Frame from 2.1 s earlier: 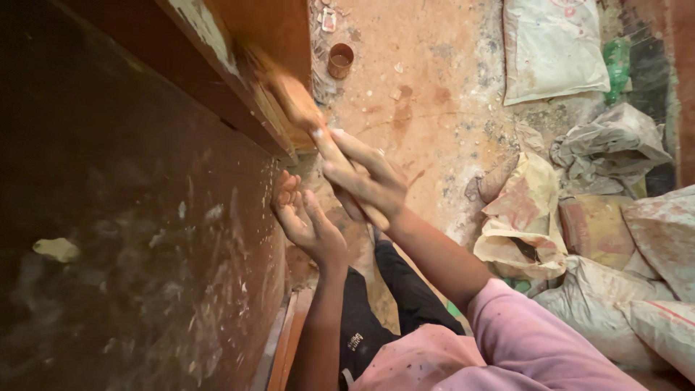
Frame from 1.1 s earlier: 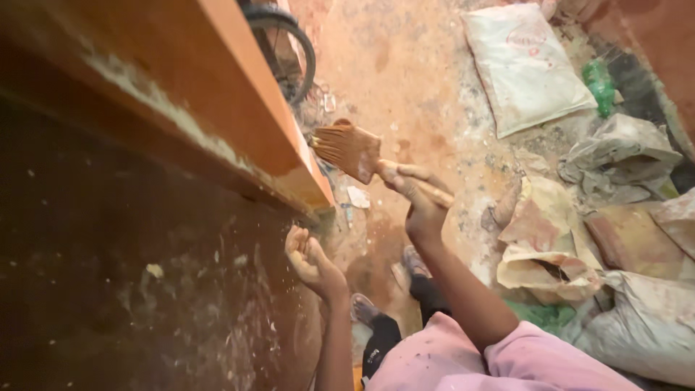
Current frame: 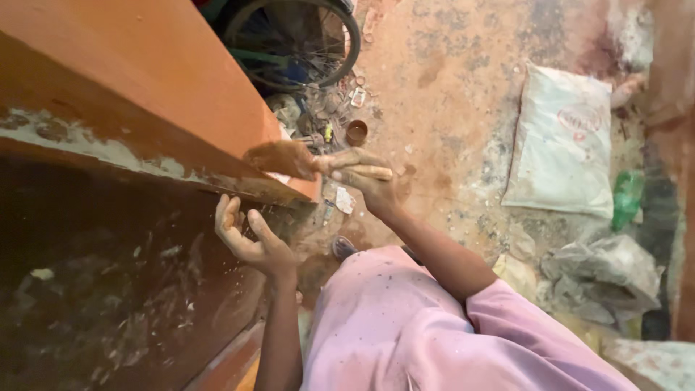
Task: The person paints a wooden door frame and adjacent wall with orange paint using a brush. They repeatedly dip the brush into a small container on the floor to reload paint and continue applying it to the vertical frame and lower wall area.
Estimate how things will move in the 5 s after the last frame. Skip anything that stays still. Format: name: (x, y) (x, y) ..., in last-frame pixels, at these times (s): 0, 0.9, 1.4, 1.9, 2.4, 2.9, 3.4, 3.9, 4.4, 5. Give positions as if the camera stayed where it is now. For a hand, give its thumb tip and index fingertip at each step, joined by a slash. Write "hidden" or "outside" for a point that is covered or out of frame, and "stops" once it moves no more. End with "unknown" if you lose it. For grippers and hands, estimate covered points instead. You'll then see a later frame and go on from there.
wide paintbrush with orange paint: (315, 164) (329, 96) (307, 176) (305, 139) (316, 109) (304, 189) (313, 137) (315, 114) (313, 176) (305, 183)
left hand: (252, 212)/(233, 201) (283, 190)/(263, 189) (279, 199)/(258, 201) (273, 194)/(251, 194) (271, 198)/(250, 194) (264, 203)/(245, 201) (279, 193)/(258, 195) (285, 197)/(263, 199) (277, 200)/(254, 202) (280, 190)/(259, 191)
right hand: (338, 172)/(334, 164) (344, 113)/(340, 105) (330, 185)/(324, 176) (319, 158)/(315, 152) (335, 127)/(330, 118) (328, 194)/(323, 190) (330, 150)/(324, 148) (328, 128)/(323, 120) (328, 182)/(324, 177) (328, 188)/(319, 187)

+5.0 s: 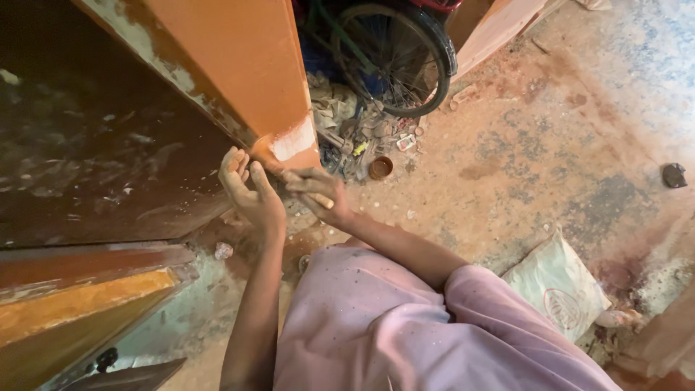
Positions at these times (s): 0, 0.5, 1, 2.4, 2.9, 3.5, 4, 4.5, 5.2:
wide paintbrush with orange paint: (286, 174) (346, 133) (315, 143) (332, 144) (393, 109) (418, 137) (396, 152) (386, 160) (388, 158)
left hand: (254, 164)/(239, 151) (263, 168)/(246, 159) (273, 177)/(256, 172) (266, 153)/(252, 143) (329, 140)/(309, 133) (369, 174)/(362, 172) (381, 180)/(375, 180) (386, 183)/(382, 184) (384, 194)/(379, 193)
right hand: (300, 192)/(293, 186) (345, 155)/(345, 147) (324, 162)/(325, 154) (340, 164)/(340, 156) (411, 112)/(410, 108) (427, 136)/(428, 135) (399, 151)/(397, 147) (384, 165)/(379, 158) (386, 158)/(386, 154)

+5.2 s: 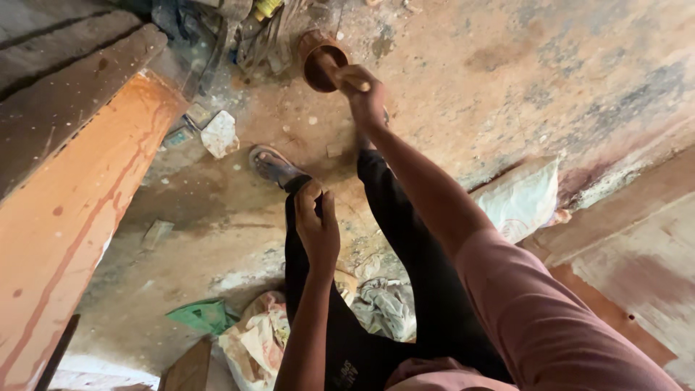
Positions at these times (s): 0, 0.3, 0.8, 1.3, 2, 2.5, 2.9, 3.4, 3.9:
wide paintbrush with orange paint: (339, 76) (359, 85) (362, 108) (547, 109) hidden hidden hidden hidden hidden
left hand: (328, 194)/(319, 185) (332, 206)/(322, 199) (329, 236)/(319, 224) outside unknown
right hand: (335, 74)/(335, 63) (362, 89)/(363, 80) (369, 108)/(366, 100) (636, 136)/(615, 98) unknown

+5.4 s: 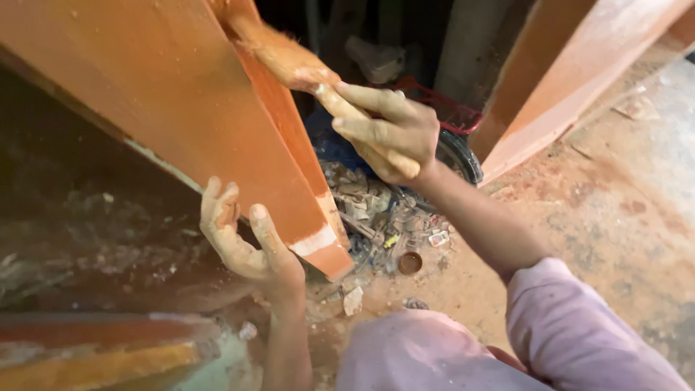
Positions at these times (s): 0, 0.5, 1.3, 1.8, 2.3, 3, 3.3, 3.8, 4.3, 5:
wide paintbrush with orange paint: (320, 87) (347, 170) (344, 155) (339, 165) (284, 247) (289, 260) (352, 213) (273, 261) (266, 264) (273, 269)
left hand: (257, 207)/(235, 190) (282, 209)/(260, 200) (300, 228)/(276, 221) (250, 261)/(229, 249) (219, 277)/(203, 266) (239, 279)/(218, 273) (239, 268)/(220, 260) (192, 276)/(174, 262) (206, 267)/(190, 248) (220, 262)/(206, 246)
right hand: (343, 129)/(341, 122) (364, 195)/(355, 185) (360, 179)/(355, 172) (348, 189)/(343, 181) (296, 277)/(294, 273) (306, 289)/(301, 280) (355, 239)/(356, 234) (291, 290)/(281, 288) (281, 287)/(275, 286) (286, 292)/(281, 290)

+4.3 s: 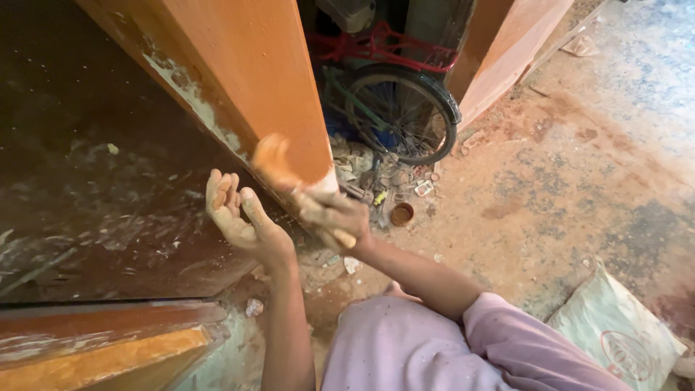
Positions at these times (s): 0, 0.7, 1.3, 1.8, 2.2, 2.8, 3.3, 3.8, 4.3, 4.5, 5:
wide paintbrush with orange paint: (296, 192) (301, 200) (318, 184) (368, 152) (361, 177) (325, 215) (316, 218) (366, 185) (348, 194) (363, 189) (353, 197)
left hand: (244, 192)/(223, 178) (256, 189)/(237, 176) (258, 195)/(239, 182) (273, 199)/(255, 187) (289, 212)/(268, 206) (291, 218)/(274, 211) (283, 225)/(269, 215) (298, 225)/(286, 220) (290, 231)/(277, 227) stops
right hand: (314, 214)/(310, 210) (317, 221)/(313, 218) (324, 209)/(321, 206) (366, 178)/(369, 171) (361, 194)/(359, 185) (335, 236)/(330, 229) (325, 237)/(320, 232) (366, 204)/(368, 197) (355, 214)/(355, 209) (366, 211)/(366, 205) (356, 216)/(357, 212)

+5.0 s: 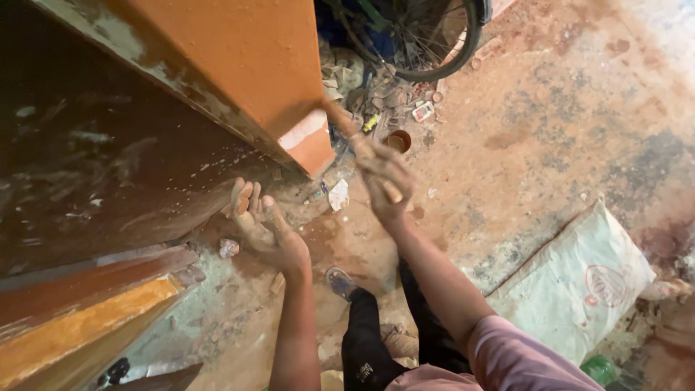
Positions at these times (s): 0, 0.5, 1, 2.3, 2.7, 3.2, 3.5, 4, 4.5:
wide paintbrush with orange paint: (357, 140) (306, 187) (344, 155) (366, 143) (345, 160) (311, 189) (370, 138) (327, 179) (336, 175)
left hand: (266, 200)/(249, 188) (271, 197)/(251, 188) (289, 197)/(269, 189) (289, 201)/(270, 192) (285, 207)/(266, 200) (285, 207)/(265, 199) (289, 203)/(270, 196) (285, 215)/(264, 208) (288, 214)/(270, 207)
right hand: (361, 169)/(362, 163) (320, 213)/(317, 208) (350, 179)/(354, 183) (369, 168)/(370, 163) (351, 177)/(352, 178) (327, 211)/(325, 209) (373, 162)/(375, 157) (341, 207)/(338, 204) (350, 201)/(351, 196)

